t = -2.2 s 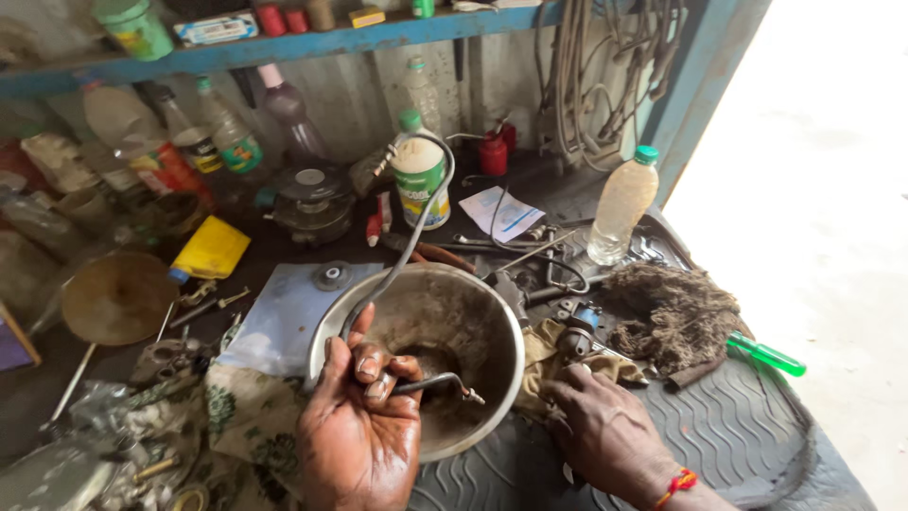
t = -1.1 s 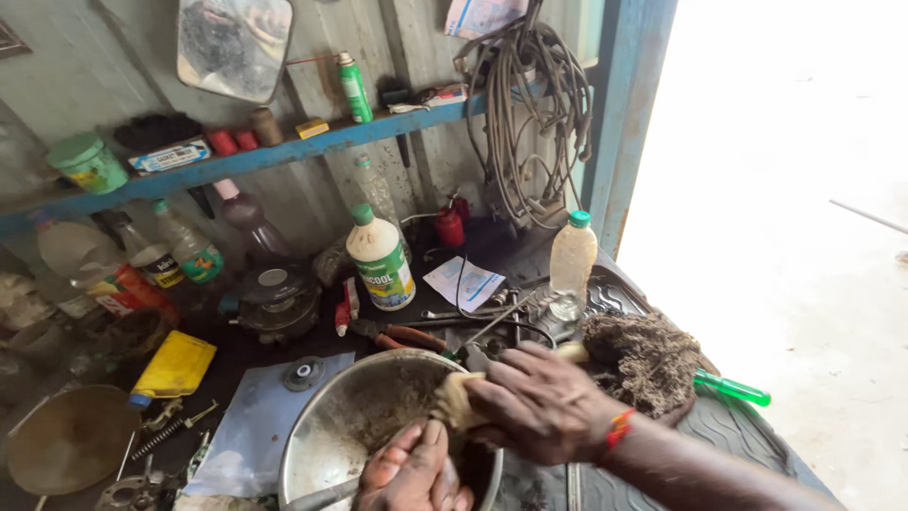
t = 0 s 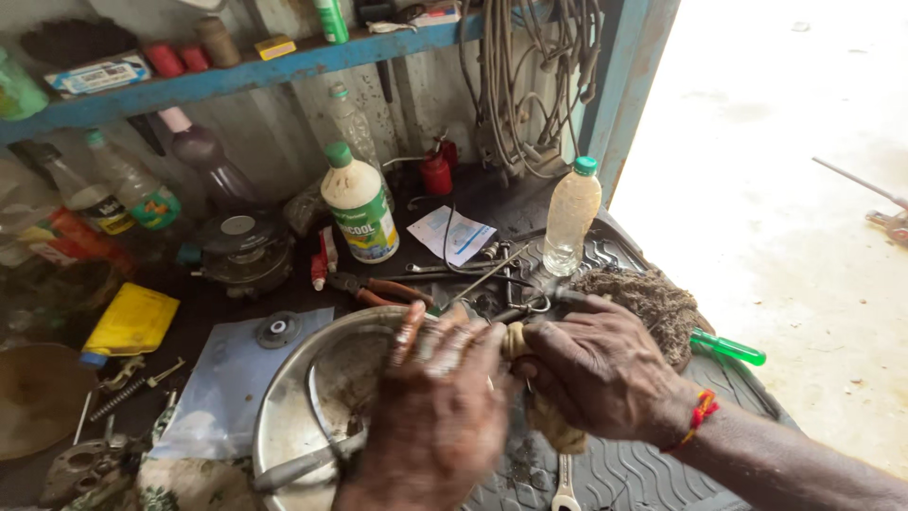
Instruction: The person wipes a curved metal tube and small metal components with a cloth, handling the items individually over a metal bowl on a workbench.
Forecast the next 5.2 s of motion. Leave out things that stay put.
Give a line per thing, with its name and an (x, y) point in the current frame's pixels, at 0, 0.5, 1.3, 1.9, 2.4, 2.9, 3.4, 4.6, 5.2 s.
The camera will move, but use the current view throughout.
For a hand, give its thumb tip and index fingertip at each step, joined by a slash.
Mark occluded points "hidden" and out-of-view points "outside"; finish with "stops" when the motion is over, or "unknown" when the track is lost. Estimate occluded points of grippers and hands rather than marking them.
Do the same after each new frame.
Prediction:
curved metal tube: (333, 433) (512, 373) (458, 386) (466, 347) (569, 375) (681, 211) (514, 172) (684, 286) (640, 298)
tan cloth: (546, 397) (625, 305) (562, 379) (607, 369) (649, 342) (615, 313) (547, 240) (568, 384) (531, 379)
left hand: (507, 374)/(494, 319) (512, 384)/(500, 374) (512, 449)/(526, 406) (524, 416)/(537, 387) (539, 401)/(560, 362) (573, 342)/(571, 308) (564, 243)/(536, 180) (561, 340)/(550, 331) (483, 364)/(484, 303)
right hand: (530, 372)/(539, 352) (705, 252)/(679, 250) (570, 368)/(586, 364) (622, 312)/(580, 319) (678, 259)/(626, 270) (657, 280)/(617, 237) (635, 260)/(568, 221) (793, 150)/(767, 208) (853, 200)/(817, 237)

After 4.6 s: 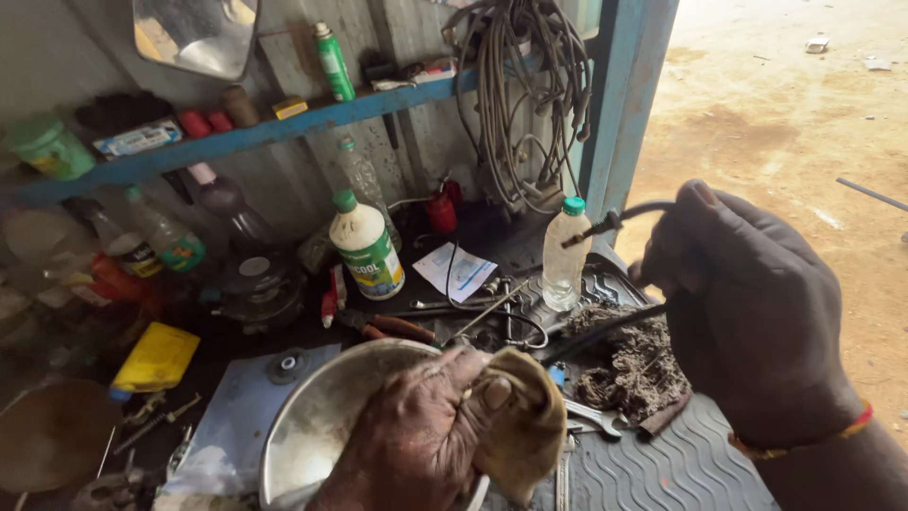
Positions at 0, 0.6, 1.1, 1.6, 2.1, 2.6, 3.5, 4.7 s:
curved metal tube: (617, 321) (592, 332) (531, 384) (552, 344) (581, 374) (585, 351) (671, 322) (711, 335)
tan cloth: (518, 419) (493, 415) (477, 397) (494, 417) (495, 461) (548, 452) (479, 444) (522, 436)
left hand: (506, 377)/(506, 368) (444, 401)/(450, 342) (458, 358)/(495, 369) (474, 444)/(466, 374) (504, 446)/(482, 379) (529, 448)/(519, 390) (498, 433)/(496, 391) (522, 424)/(528, 414)
right hand: (702, 194)/(685, 246) (783, 231)/(754, 267) (565, 436)/(567, 384) (595, 434)/(566, 435) (638, 454)/(616, 437) (638, 417)/(612, 423) (715, 404)/(683, 404) (758, 419)/(725, 410)

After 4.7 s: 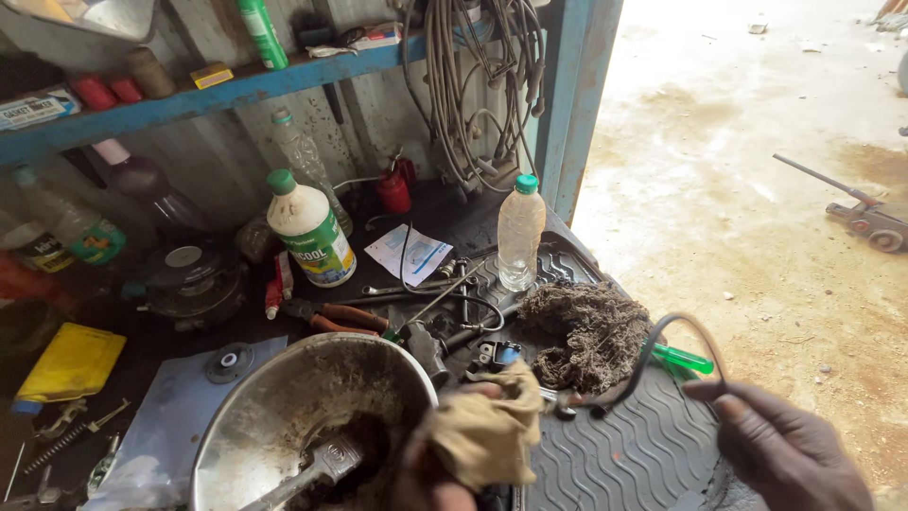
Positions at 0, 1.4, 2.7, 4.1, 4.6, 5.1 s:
curved metal tube: (678, 318) (645, 333) (614, 336) (614, 416) (552, 400) (536, 371)
tan cloth: (490, 430) (527, 483) (603, 498) (539, 499) (494, 507) (523, 477)
left hand: (489, 418)/(495, 407) (525, 480)/(530, 462) (579, 496)/(583, 477) (524, 493)/(521, 475) outside/(492, 491) (546, 497)/(519, 465)
right hand: (722, 400)/(691, 392) (695, 415)/(664, 405) (606, 350)/(597, 335) (608, 390)/(575, 371) (596, 395)/(583, 381) (578, 465)/(558, 447)

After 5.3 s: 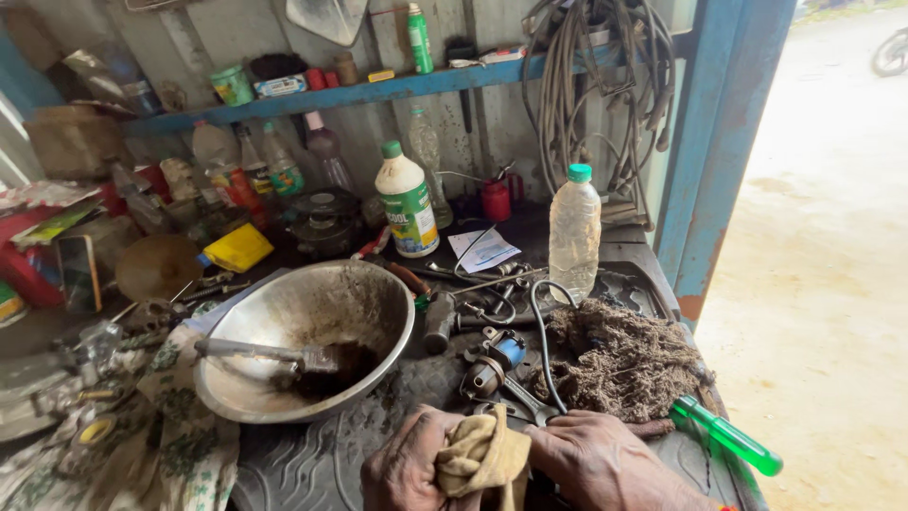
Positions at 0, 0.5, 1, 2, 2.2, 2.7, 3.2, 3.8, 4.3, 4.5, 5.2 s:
curved metal tube: (548, 369) (532, 355) (505, 356) (500, 398) (511, 396) (536, 397) (535, 392) (534, 398) (525, 393) stops
tan cloth: (482, 457) (493, 484) (444, 502) (463, 472) stops
small dark piece of sandpaper: (650, 427) (650, 427) hidden hidden (670, 412) (757, 473) (763, 431) (766, 435) (697, 433) (686, 448) (703, 461)
left hand: (491, 463)/(469, 426) (496, 509)/(479, 432) (385, 507)/(387, 415) (616, 457)/(630, 431) (627, 446)/(633, 431) (651, 445)/(669, 428) (677, 439)/(681, 427) (681, 453)/(686, 437) (666, 441)/(689, 423) (656, 448)/(692, 431) (670, 452)/(665, 455)
right hand: (546, 492)/(525, 446) (540, 478)/(519, 424) (543, 434)/(554, 402) (642, 451)/(632, 424) (699, 439)/(697, 419) (798, 502)/(781, 468) (785, 453)/(773, 424) (775, 464)/(779, 414) (682, 465)/(691, 430) (687, 475)/(679, 444) (700, 486)/(701, 472)

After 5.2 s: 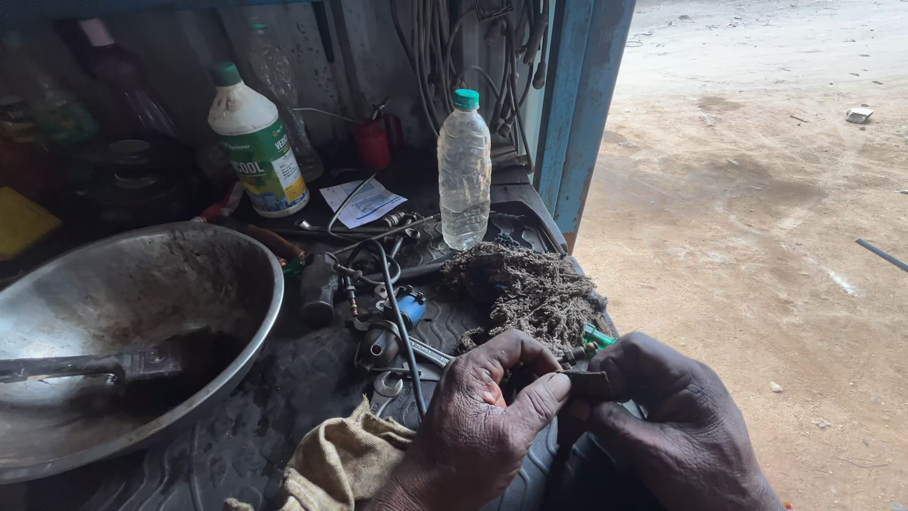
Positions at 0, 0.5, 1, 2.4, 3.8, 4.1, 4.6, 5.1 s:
curved metal tube: (410, 355) (411, 359) (413, 365) (423, 350) (434, 365) (431, 369) (432, 380) (432, 381)
small dark piece of sandpaper: (589, 385) (639, 357) (561, 370) (558, 391) (703, 346) (752, 378) (589, 434) (574, 423)
left hand: (563, 384)/(558, 388) (554, 383)/(559, 366) (566, 380)/(561, 383) (535, 396)/(528, 398) (546, 413)/(542, 420) (546, 429)/(535, 428) stops
right hand: (590, 410)/(588, 396) (658, 353)/(663, 330) (600, 417)/(578, 394) (581, 447)/(569, 420) (776, 324)/(748, 364) (830, 354)/(783, 328) (595, 442)/(587, 419) (578, 421)/(593, 414)

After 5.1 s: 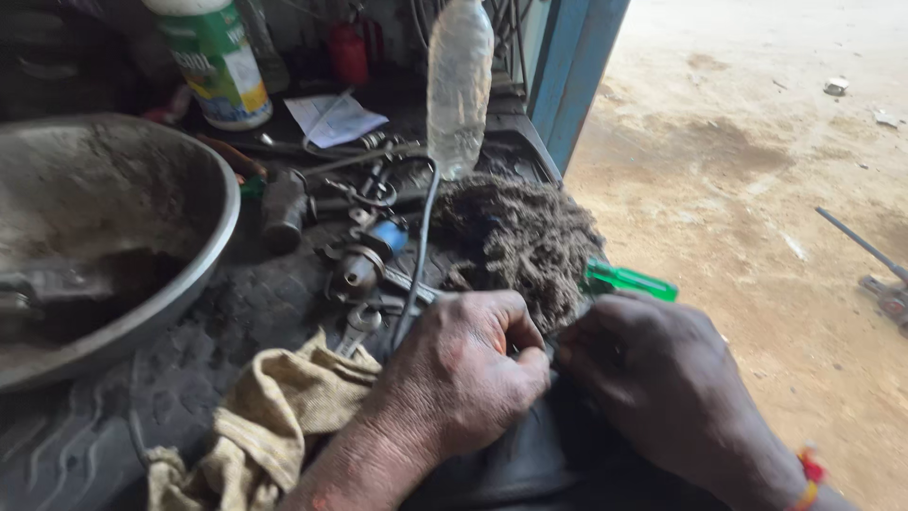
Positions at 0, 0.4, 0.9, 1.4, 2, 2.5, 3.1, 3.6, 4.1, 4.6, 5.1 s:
curved metal tube: (409, 305) (408, 303) (406, 298) (405, 304) (404, 303) (403, 304) (402, 304) (408, 299) (416, 286) (419, 268) (417, 263)
small dark piece of sandpaper: (558, 355) (558, 366) (557, 369) (578, 297) (570, 372) (552, 369) (569, 362) (564, 372) (612, 289) hidden hidden
shaggy brown rag: (518, 244) (518, 244) (518, 244) (518, 244) (518, 244) (518, 244) (518, 244) (518, 244) (518, 244) (501, 156) (492, 172)
left hand: (535, 353)/(525, 358) (536, 349)/(523, 355) (537, 350)/(523, 353) (536, 350)/(523, 352) (538, 351)/(519, 351) (532, 351)/(520, 351) (533, 346)/(522, 345) (526, 354)/(524, 355) (556, 381)/(543, 375) (539, 378)/(532, 378) (541, 360)/(539, 358)
right hand: (563, 353)/(579, 346) (560, 353)/(576, 344) (558, 352)/(576, 343) (602, 308)/(599, 297) (603, 370)/(598, 364) (571, 385)/(565, 367) (587, 373)/(583, 353) (596, 373)/(579, 354) (639, 302)/(619, 283) (447, 234)/(434, 216) (582, 230)/(596, 205)

